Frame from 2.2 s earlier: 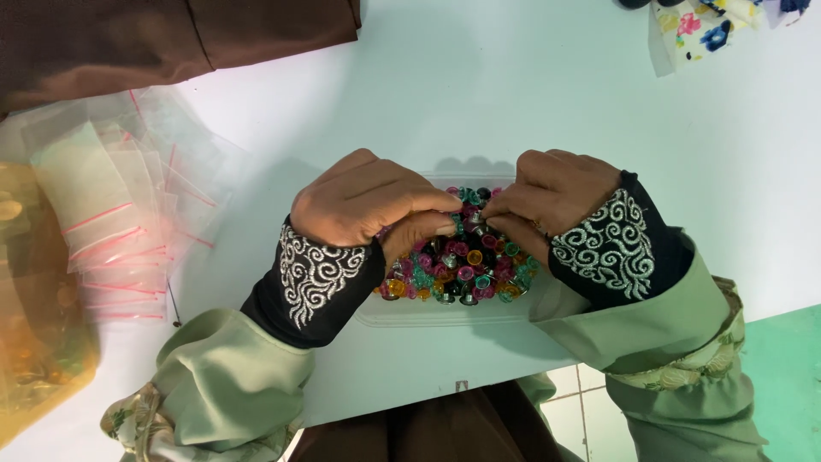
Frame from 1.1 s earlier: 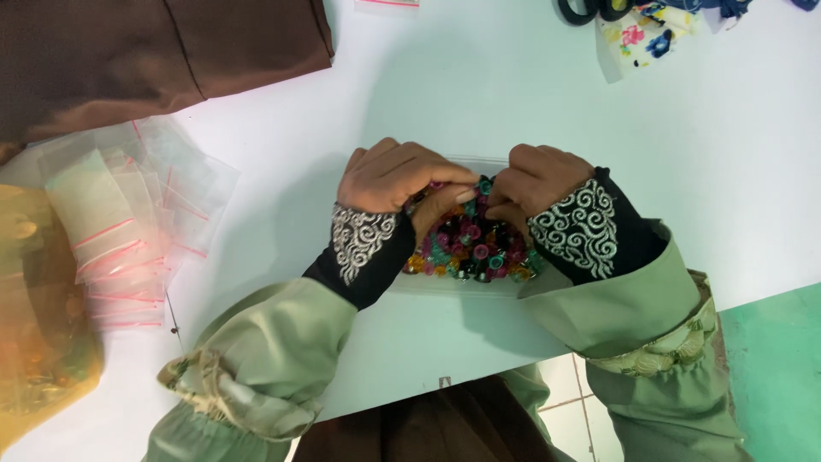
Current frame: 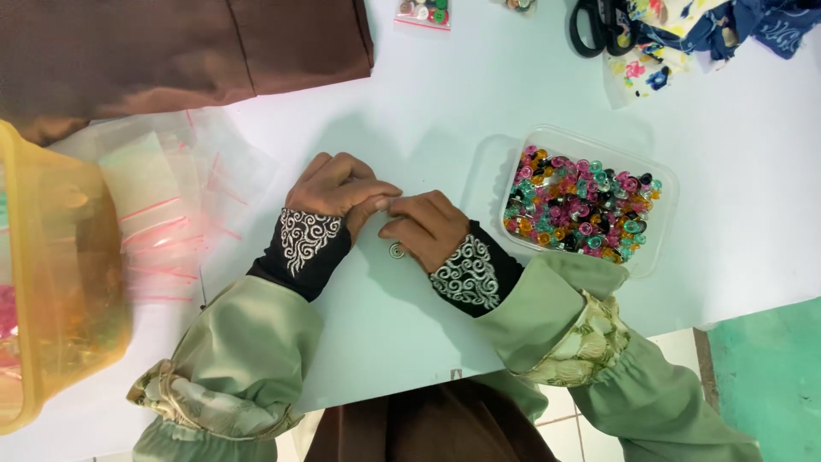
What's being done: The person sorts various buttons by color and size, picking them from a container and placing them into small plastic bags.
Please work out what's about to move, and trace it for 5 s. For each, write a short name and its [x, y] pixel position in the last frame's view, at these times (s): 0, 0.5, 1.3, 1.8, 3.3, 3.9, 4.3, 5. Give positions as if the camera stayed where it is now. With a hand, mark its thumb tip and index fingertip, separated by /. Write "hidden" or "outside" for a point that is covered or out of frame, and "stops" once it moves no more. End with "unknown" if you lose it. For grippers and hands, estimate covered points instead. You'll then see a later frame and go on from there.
clear plastic container of colorful buttons: [588, 201] [588, 201] [594, 175] [561, 175] [590, 165] stops
bunch of round metal buttons: [396, 248] [396, 232] [382, 213] stops
left hand: [384, 190]/[392, 188] [416, 241]/[413, 215] [537, 206]/[537, 195] [590, 145]/[570, 150] [570, 133]/[548, 158] [590, 132]/[607, 133] [604, 119]/[616, 117] [608, 116]/[618, 113]
right hand: [388, 246]/[385, 231] [497, 240]/[500, 220] [534, 227]/[543, 218] [577, 194]/[597, 191] [562, 203]/[582, 194] [578, 184]/[576, 171] [544, 180]/[544, 188] [550, 171]/[551, 191]

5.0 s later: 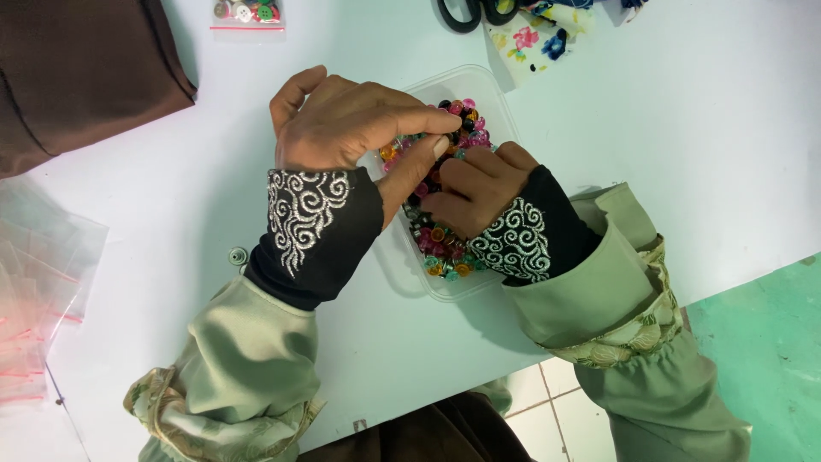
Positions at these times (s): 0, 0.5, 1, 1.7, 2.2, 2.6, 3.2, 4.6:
bunch of round metal buttons: [239, 258] [239, 258] [239, 258] [239, 258] hidden hidden hidden [243, 274]
left hand: [444, 129]/[451, 126] [444, 137]/[451, 130] [452, 160]/[466, 141] [459, 130]/[461, 152] [410, 144]/[442, 126] [425, 148]/[439, 147] [418, 144]/[441, 153] [210, 252]/[216, 246]
right hand: [435, 181]/[438, 205] [452, 180]/[443, 175] [474, 153]/[452, 153] [484, 144]/[469, 149] [438, 190]/[439, 178] [426, 186]/[436, 176] [414, 203]/[422, 183] [253, 273]/[238, 276]

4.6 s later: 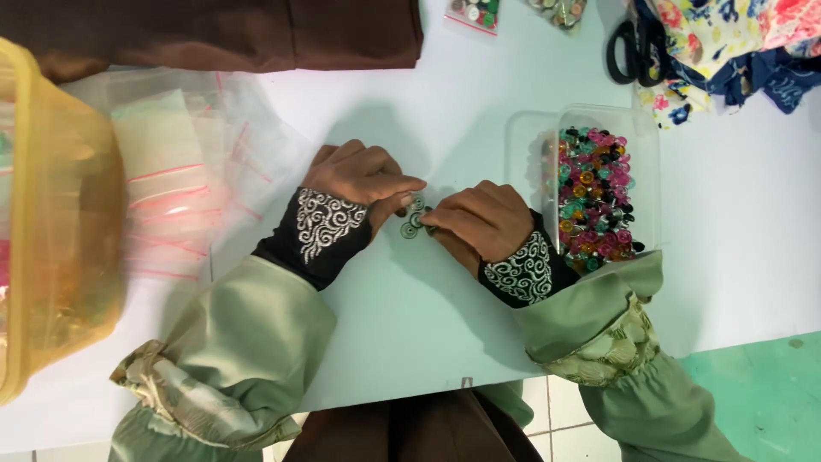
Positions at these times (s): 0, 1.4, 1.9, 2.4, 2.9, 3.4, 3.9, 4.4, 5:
left hand: [407, 189]/[414, 186] [602, 251]/[588, 261] [583, 249]/[587, 250] [583, 253]/[589, 256] [589, 254]/[592, 257] [609, 259]/[604, 245] [558, 183]/[568, 208] [614, 160]/[598, 177] [640, 159]/[612, 154]
right hand: [437, 217]/[426, 215] [570, 229]/[558, 227] [563, 155]/[544, 158] [582, 163]/[581, 154] [570, 156]/[569, 167] [587, 152]/[579, 167] [582, 156]/[581, 169] [568, 150]/[573, 161] [612, 164]/[602, 157]

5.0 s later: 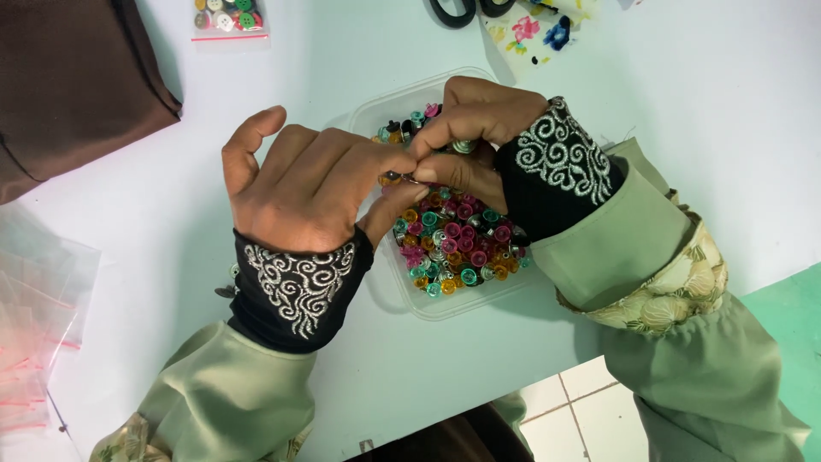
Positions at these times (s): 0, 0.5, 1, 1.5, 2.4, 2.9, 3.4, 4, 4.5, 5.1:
bunch of round metal buttons: [246, 284] [246, 284] [246, 284] [246, 284] [246, 284] [246, 284] [246, 284] [243, 295] [233, 297] [217, 303]
left hand: [432, 161]/[396, 165] [432, 196]/[395, 155] [392, 241]/[412, 259] [414, 192]/[409, 208] [194, 254]/[190, 251] [168, 292]/[172, 274] [232, 323]/[174, 267] [213, 285]/[201, 317] [198, 309]/[199, 308] [206, 310]/[202, 279]
right hand: [417, 169]/[409, 159] [431, 165]/[421, 176] [422, 154]/[425, 153] [458, 184]/[457, 152] [328, 275]/[327, 256] [281, 246]/[249, 237] [289, 298]/[274, 263] [287, 239]/[274, 234] [244, 324]/[255, 294] [243, 331]/[247, 305]

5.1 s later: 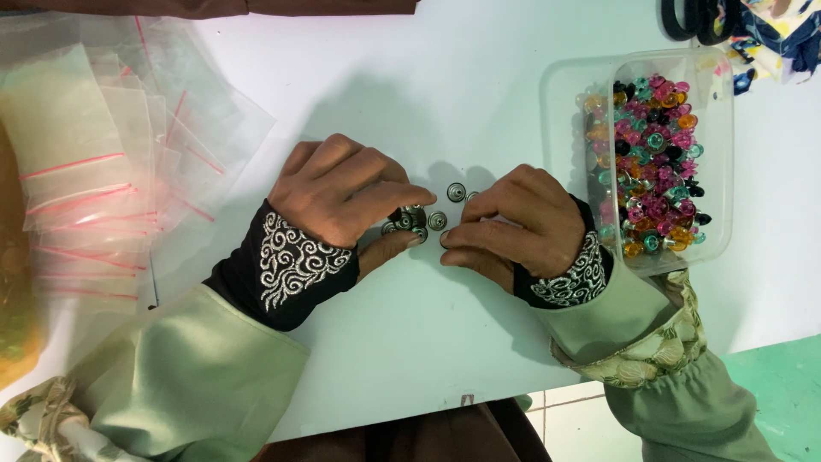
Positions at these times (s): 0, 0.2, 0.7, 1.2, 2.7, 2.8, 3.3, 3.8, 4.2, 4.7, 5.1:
bunch of round metal buttons: [414, 222] [411, 222] [406, 217] [407, 217] [387, 215] [388, 214] [395, 213] [426, 198] stops
left hand: [430, 225]/[424, 193] [407, 212]/[412, 203] [394, 206]/[398, 201] [395, 202]/[395, 207] [380, 208]/[371, 197] [377, 208]/[369, 197] [381, 183]/[372, 190] [446, 240]/[436, 234] [460, 284]/[431, 138] [430, 263]/[433, 127] [397, 225]/[398, 176]
right hand: [441, 258]/[448, 233] [430, 245]/[432, 227] [412, 228]/[427, 203] [437, 218]/[439, 210] [415, 224]/[412, 213] [415, 215]/[413, 209] [406, 224]/[403, 221] [441, 256]/[443, 224] [624, 168]/[628, 152] [521, 210]/[538, 159] [447, 196]/[439, 168]

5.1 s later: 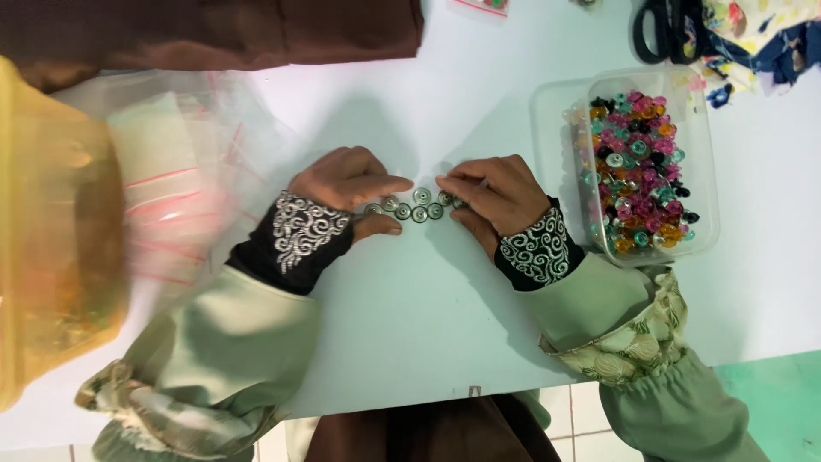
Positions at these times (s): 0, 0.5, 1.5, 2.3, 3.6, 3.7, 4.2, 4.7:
small clear zip bag: hidden hidden [160, 187] [335, 235] [355, 206] [351, 208] [355, 209] [341, 193]
left hand: [407, 225]/[406, 183] [356, 360]/[334, 262] [271, 274]/[202, 237] [337, 253]/[312, 221] [389, 215]/[360, 164] [385, 205]/[365, 177] [379, 218]/[371, 170] [355, 188]/[350, 164]
right hand: [449, 201]/[441, 177] [441, 221]/[425, 195] [171, 184]/[159, 173] [373, 217]/[356, 213] [381, 229]/[366, 228] [371, 242]/[355, 228] [369, 241]/[366, 215] [388, 218]/[355, 199]

